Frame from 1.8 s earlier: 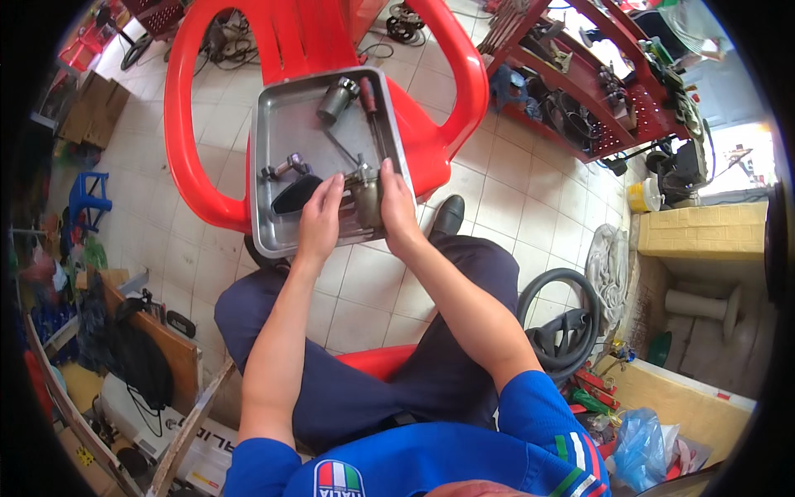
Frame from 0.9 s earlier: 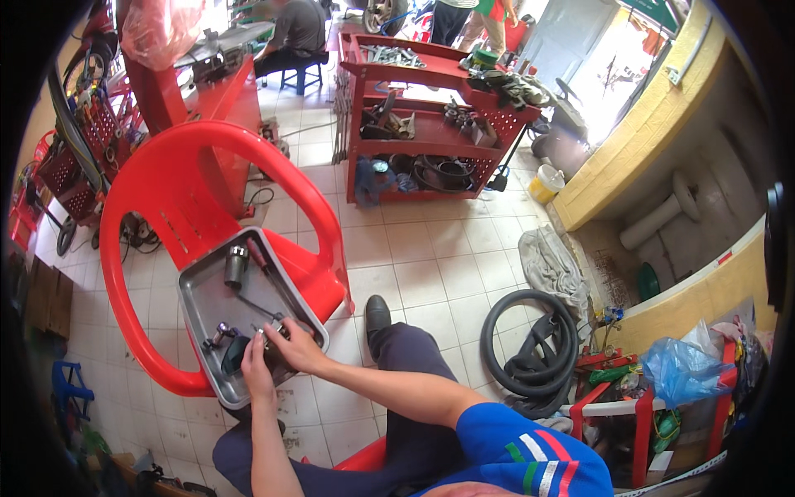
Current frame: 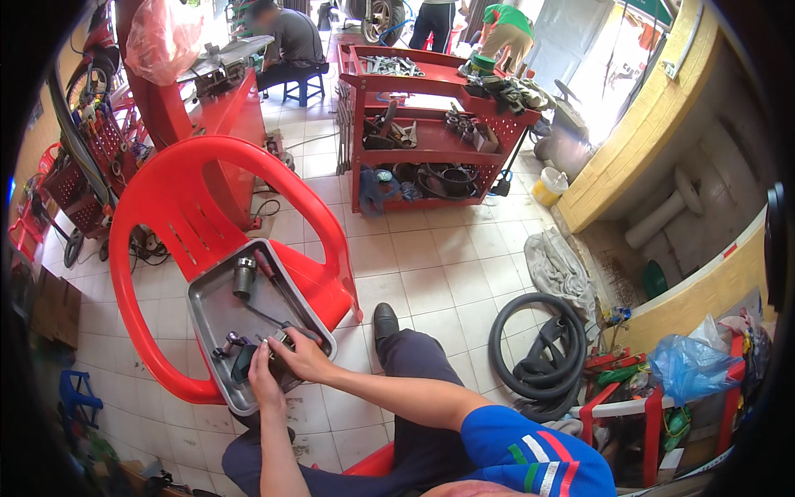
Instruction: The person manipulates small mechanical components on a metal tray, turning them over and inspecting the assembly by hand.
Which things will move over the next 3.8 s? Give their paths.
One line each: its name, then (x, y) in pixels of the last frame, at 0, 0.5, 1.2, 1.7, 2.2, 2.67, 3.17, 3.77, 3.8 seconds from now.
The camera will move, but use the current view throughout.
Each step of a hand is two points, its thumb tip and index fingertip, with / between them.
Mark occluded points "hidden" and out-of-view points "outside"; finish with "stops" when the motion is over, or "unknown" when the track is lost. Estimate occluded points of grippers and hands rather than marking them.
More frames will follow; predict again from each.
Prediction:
left hand: (261, 347)/(266, 339) (273, 344)/(272, 338) (279, 347)/(271, 340) (281, 350)/(269, 341) (277, 351)/(268, 340) stops
right hand: (271, 340)/(281, 341) (280, 324)/(290, 334) (283, 326)/(293, 333) (282, 326)/(292, 333) (276, 333)/(287, 335) (282, 327)/(290, 332) (278, 334)/(288, 330) stops

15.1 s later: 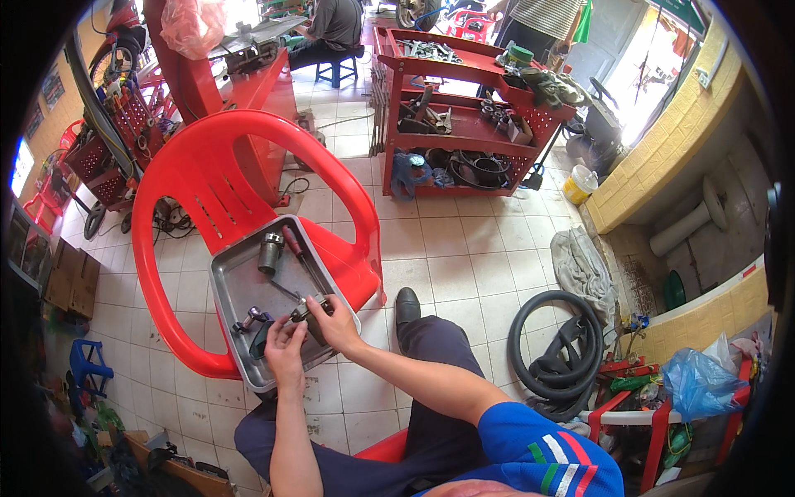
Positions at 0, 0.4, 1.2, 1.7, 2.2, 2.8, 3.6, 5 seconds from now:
left hand: (302, 326)/(287, 316) (303, 327)/(287, 318) (299, 325)/(299, 318) (295, 325)/(294, 318) (299, 324)/(296, 316) (303, 324)/(301, 317) stops

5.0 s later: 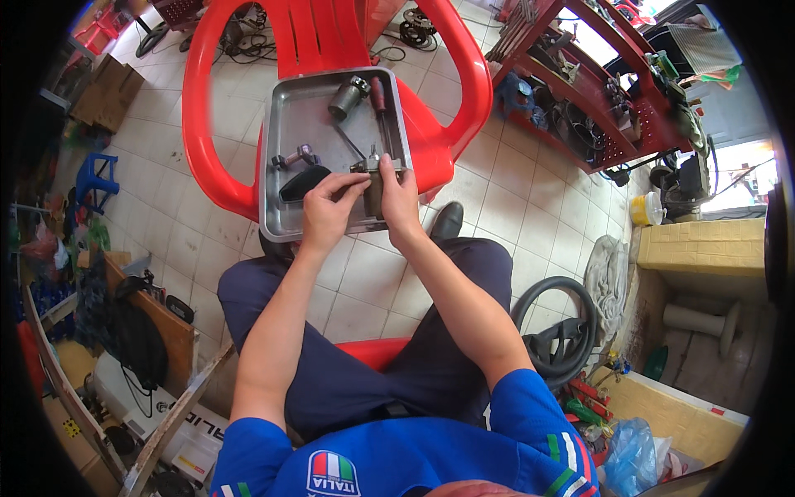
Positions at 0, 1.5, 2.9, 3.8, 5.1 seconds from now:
metal starter motor assembly: (375, 186) (380, 239) (409, 249) (372, 186) (395, 195)
left hand: (363, 186)/(364, 175) (378, 228)/(370, 203) (426, 239)/(423, 203) (282, 129)/(275, 88) (400, 185)/(395, 149)
right hand: (387, 157)/(384, 170) (392, 201)/(371, 206) (428, 216)/(415, 208) (384, 149)/(361, 161) (409, 162)/(389, 165)

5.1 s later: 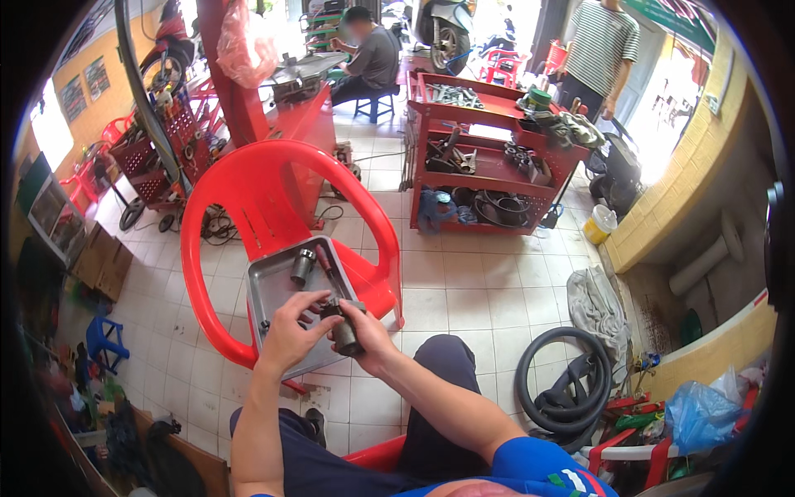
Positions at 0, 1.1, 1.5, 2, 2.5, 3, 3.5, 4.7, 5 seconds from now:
left hand: (338, 320)/(329, 299) (345, 311)/(342, 303) stops
right hand: (344, 304)/(335, 310) (352, 295)/(354, 300) stops

